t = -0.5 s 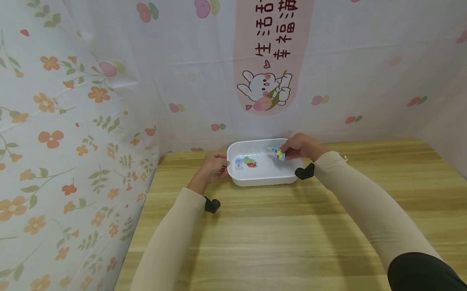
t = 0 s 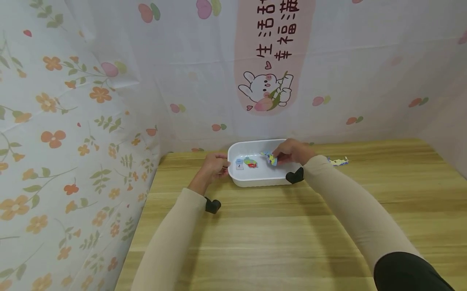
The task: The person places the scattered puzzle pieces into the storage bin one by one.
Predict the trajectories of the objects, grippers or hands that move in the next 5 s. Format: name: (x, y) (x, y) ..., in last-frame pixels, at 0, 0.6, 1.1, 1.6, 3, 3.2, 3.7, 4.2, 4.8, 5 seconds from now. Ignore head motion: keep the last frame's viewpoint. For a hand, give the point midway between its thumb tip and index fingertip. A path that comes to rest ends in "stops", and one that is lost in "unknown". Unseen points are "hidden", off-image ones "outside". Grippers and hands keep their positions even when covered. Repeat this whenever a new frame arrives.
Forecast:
yellow and blue puzzle piece: (271, 159) (265, 162) stops
right hand: (277, 156) (271, 159) (267, 160) (268, 159) (279, 145) (287, 141) (305, 140) (324, 147) (334, 162) (332, 165)

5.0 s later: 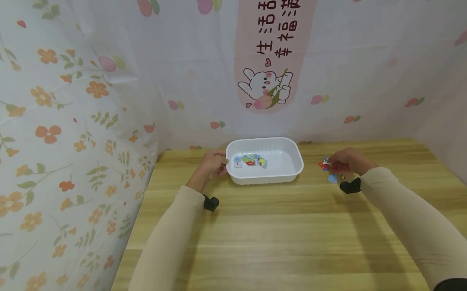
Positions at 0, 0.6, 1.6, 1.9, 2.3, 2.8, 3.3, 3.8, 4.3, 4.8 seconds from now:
red puzzle piece: (324, 166) (323, 165) (320, 159) (320, 152) (319, 146) (307, 140) (293, 141) (280, 147) (273, 150) (269, 153)
right hand: (330, 164) (328, 167) (326, 163) (325, 158) (322, 145) (313, 137) (298, 138) (286, 144) (280, 147) (276, 150)

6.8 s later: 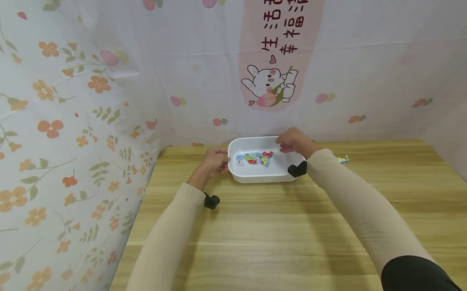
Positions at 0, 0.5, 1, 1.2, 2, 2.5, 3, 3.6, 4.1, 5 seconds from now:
light blue dress-shaped puzzle piece: (338, 176) (338, 176) (338, 176) (338, 176) (338, 176) (338, 176) (335, 176) (334, 176) (334, 171) (318, 147)
right hand: (281, 141) (299, 136) (313, 139) (322, 142) (341, 162) (343, 170) (340, 175) (339, 173) (339, 164) (326, 141)

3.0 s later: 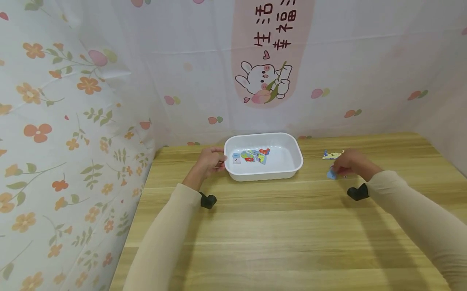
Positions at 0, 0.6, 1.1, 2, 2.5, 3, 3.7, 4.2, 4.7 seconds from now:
light blue dress-shaped puzzle piece: (331, 173) (330, 173) (330, 167) (314, 144) (297, 144) (282, 148) (273, 154) (270, 157) (270, 157)
right hand: (337, 171) (337, 169) (336, 160) (322, 137) (305, 137) (290, 140) (282, 145) (285, 149) (284, 149)

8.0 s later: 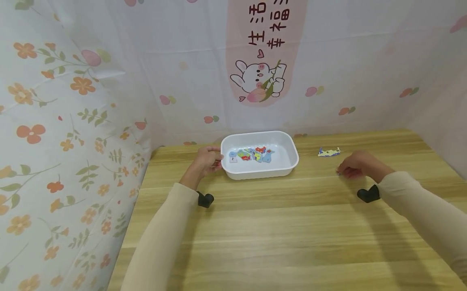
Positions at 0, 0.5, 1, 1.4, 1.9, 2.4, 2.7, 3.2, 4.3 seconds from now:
tiny red and tan puzzle piece: (339, 171) (335, 171) (325, 159) (316, 148) (295, 143) (280, 149) (276, 153) (275, 156) (274, 157)

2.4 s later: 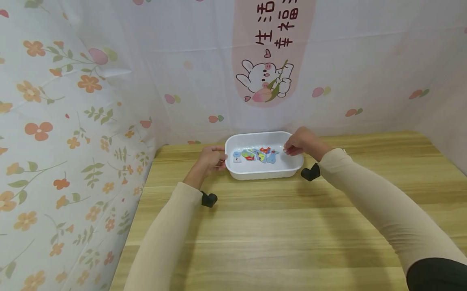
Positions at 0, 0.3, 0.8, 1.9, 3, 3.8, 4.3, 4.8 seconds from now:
tiny red and tan puzzle piece: (285, 150) (280, 153) (280, 157) stops
right hand: (287, 148) (284, 151) (285, 154) (287, 147) (329, 136) (347, 143) (342, 154) unknown

